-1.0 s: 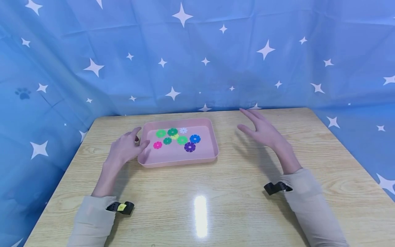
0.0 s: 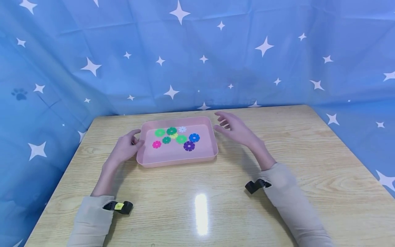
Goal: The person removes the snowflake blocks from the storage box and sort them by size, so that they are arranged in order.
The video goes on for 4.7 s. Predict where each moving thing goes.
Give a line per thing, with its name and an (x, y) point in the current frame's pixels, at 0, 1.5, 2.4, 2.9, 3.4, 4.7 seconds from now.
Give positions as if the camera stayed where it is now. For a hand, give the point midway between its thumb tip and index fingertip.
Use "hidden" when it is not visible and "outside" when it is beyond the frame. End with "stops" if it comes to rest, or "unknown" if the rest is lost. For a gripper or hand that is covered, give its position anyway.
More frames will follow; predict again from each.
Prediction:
blue snowflake block: (194, 138) (192, 139) (193, 132) (207, 123) (220, 121) (218, 133)
right hand: (219, 120) (196, 138) (198, 131) (213, 121) (226, 118) (225, 130)

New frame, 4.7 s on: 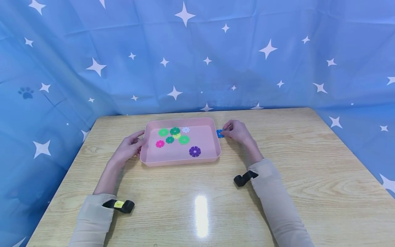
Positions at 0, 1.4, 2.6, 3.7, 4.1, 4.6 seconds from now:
purple snowflake block: (195, 152) (195, 152) (194, 151) (199, 137) (208, 131) (222, 123)
right hand: (228, 131) (218, 122) (197, 150) (204, 136) (213, 129) (227, 121)

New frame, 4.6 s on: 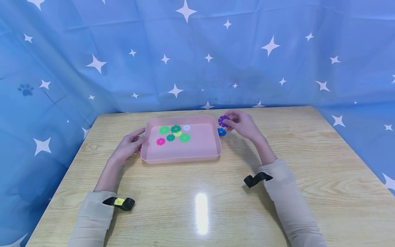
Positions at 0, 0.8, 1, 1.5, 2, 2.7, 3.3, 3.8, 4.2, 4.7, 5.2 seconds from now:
purple snowflake block: (223, 121) (234, 128) (233, 130) (232, 131) stops
right hand: (229, 119) (239, 127) (239, 128) (239, 129) (239, 128) (231, 120) (210, 124) (198, 130) (192, 134) (189, 139) (192, 135)

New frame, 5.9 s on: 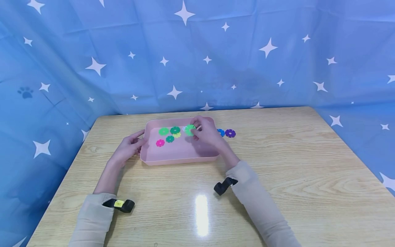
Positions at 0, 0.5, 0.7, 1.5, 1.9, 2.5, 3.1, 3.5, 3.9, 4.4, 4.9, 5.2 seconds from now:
light green snowflake block: (190, 130) (207, 124) (212, 123) (240, 124) (242, 130) (240, 131) stops
right hand: (196, 128) (212, 121) (218, 120) (246, 121) (249, 128) (248, 130) (249, 129) (245, 125) (236, 123) (221, 123) (205, 127) (195, 129)

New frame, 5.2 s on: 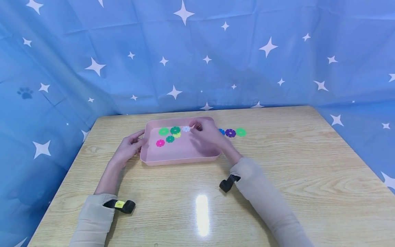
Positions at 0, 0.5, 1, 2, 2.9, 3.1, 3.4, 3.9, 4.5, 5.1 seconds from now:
large dark green snowflake block: (175, 130) (175, 130) (175, 130) (175, 131) (175, 133) (176, 131) (181, 128) (192, 122) (216, 118) (240, 121)
right hand: (195, 129) (185, 128) (179, 129) (178, 131) (180, 130) (181, 128) (187, 125) (199, 119) (224, 114) (247, 118)

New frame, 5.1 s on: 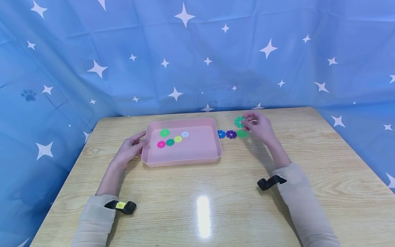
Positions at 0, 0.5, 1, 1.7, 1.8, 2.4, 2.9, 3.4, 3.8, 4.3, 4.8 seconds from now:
large dark green snowflake block: (240, 122) (253, 129) (254, 132) (252, 133) stops
right hand: (247, 119) (260, 126) (262, 129) (260, 131) (260, 131) (259, 128) (247, 124) (229, 124) (216, 126) (204, 129) (190, 129)

